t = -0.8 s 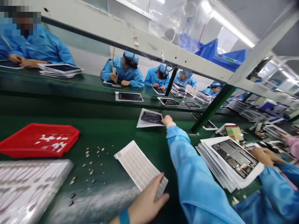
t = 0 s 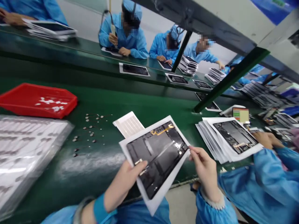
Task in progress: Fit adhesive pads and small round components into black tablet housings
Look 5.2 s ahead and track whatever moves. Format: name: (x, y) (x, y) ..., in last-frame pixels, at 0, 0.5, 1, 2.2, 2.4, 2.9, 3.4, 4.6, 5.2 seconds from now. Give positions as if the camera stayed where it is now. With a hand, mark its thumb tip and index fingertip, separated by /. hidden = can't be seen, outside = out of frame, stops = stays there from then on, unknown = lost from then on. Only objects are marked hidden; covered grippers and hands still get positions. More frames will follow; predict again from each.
black tablet housing on white sheet: (158, 157) (146, 159) (141, 174) (141, 167) (141, 165) (139, 166) (138, 166) (144, 174) (144, 174)
sheet of adhesive pads: (129, 126) (129, 126) (129, 126) (129, 126) (129, 126) (129, 126) (129, 126) (134, 137) (135, 137)
small round wired component: hidden (188, 152) (167, 171) (165, 184) (178, 164) (168, 171) (167, 175) hidden hidden
left hand: (149, 161)/(150, 155) (132, 163)/(128, 160) unknown
right hand: (193, 153)/(190, 151) (193, 155)/(189, 153) (171, 168)/(169, 168) (167, 175)/(168, 181) (178, 164)/(177, 168) (167, 173)/(168, 176) (167, 171)/(169, 172) (127, 125)/(126, 125) (130, 128)/(130, 128)

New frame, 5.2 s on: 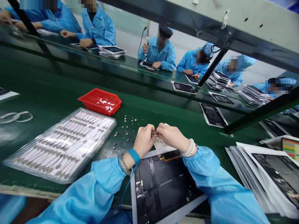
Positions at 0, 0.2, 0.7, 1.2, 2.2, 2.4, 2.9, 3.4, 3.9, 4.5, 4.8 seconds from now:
sheet of adhesive pads: (161, 144) (161, 144) (161, 143) (162, 143) (161, 135) stops
small adhesive pad: hidden hidden hidden (157, 133) (159, 176) (149, 189) (144, 183) stops
left hand: (153, 135)/(155, 132) (154, 134)/(156, 132) (156, 133)/(157, 134) (155, 134)/(156, 135) (147, 147)/(149, 143) (137, 187)/(144, 186) (133, 194)/(140, 192) (133, 194)/(139, 192) (133, 195)/(139, 192) (132, 196)/(139, 194) (132, 198)/(140, 195)
right hand: (158, 134)/(158, 134) (158, 135)/(158, 134) (161, 133)/(160, 133) (160, 133)/(157, 133) (161, 171)/(162, 175) (152, 184)/(152, 191) (147, 179)/(147, 186) stops

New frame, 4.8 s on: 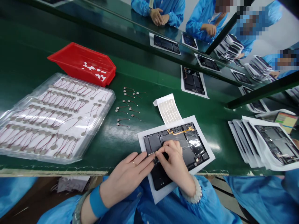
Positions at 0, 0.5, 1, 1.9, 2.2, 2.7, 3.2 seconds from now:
left hand: (147, 169)/(153, 165) (148, 166)/(154, 163) (150, 160)/(151, 162) (152, 161)/(152, 164) (151, 160)/(152, 161) (155, 171)/(150, 164) (154, 171)/(153, 164)
right hand: (158, 151)/(157, 157) (178, 141)/(175, 137) (179, 143)/(177, 141) (177, 144)/(174, 140) (177, 144)/(174, 140) (200, 137)/(201, 131) (202, 134)/(200, 137)

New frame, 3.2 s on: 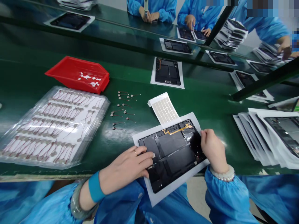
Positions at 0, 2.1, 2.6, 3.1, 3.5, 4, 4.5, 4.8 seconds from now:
black tablet housing on white sheet: (171, 154) (290, 135) stops
black tablet housing on white sheet: (167, 72) (150, 61) (208, 117) (182, 145) (178, 144) stops
sheet of adhesive pads: (164, 109) (164, 109) (164, 109) (164, 109) (167, 110) (168, 111) (168, 113) (163, 106)
right hand: (202, 131)/(201, 134) (159, 60)/(162, 60) (223, 130)/(218, 125) (192, 157)/(182, 156) (179, 109)/(176, 105) (176, 103)/(172, 98) (178, 101)/(176, 105) (176, 130)/(177, 132)

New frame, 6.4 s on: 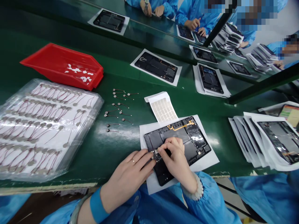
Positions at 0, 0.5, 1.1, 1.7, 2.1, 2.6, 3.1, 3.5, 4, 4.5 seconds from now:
small round wired component: (108, 131) (108, 131) (108, 131) (108, 131) (108, 131) (108, 131) (117, 132) (154, 154) hidden hidden
left hand: (152, 167)/(156, 162) (150, 167)/(155, 163) (156, 164)/(156, 160) (156, 164)/(156, 159) (156, 165)/(156, 161) (155, 163)/(152, 155) (114, 132)/(114, 135) (148, 151)/(149, 160) (168, 162)/(175, 167) (176, 167)/(181, 174)
right hand: (160, 148)/(159, 153) (160, 148)/(159, 153) (174, 139)/(172, 137) (174, 140)/(171, 140) (174, 140)/(171, 140) (174, 141)/(171, 141) (174, 141)/(171, 142) (161, 157)/(157, 155) (174, 160)/(173, 166) (181, 170)/(180, 175)

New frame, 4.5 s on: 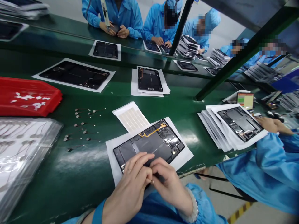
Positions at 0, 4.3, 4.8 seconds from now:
small stack of tablet housings on white sheets: (150, 80) (70, 70) (129, 95)
right hand: (150, 178)/(148, 183) (115, 71)/(119, 72) unknown

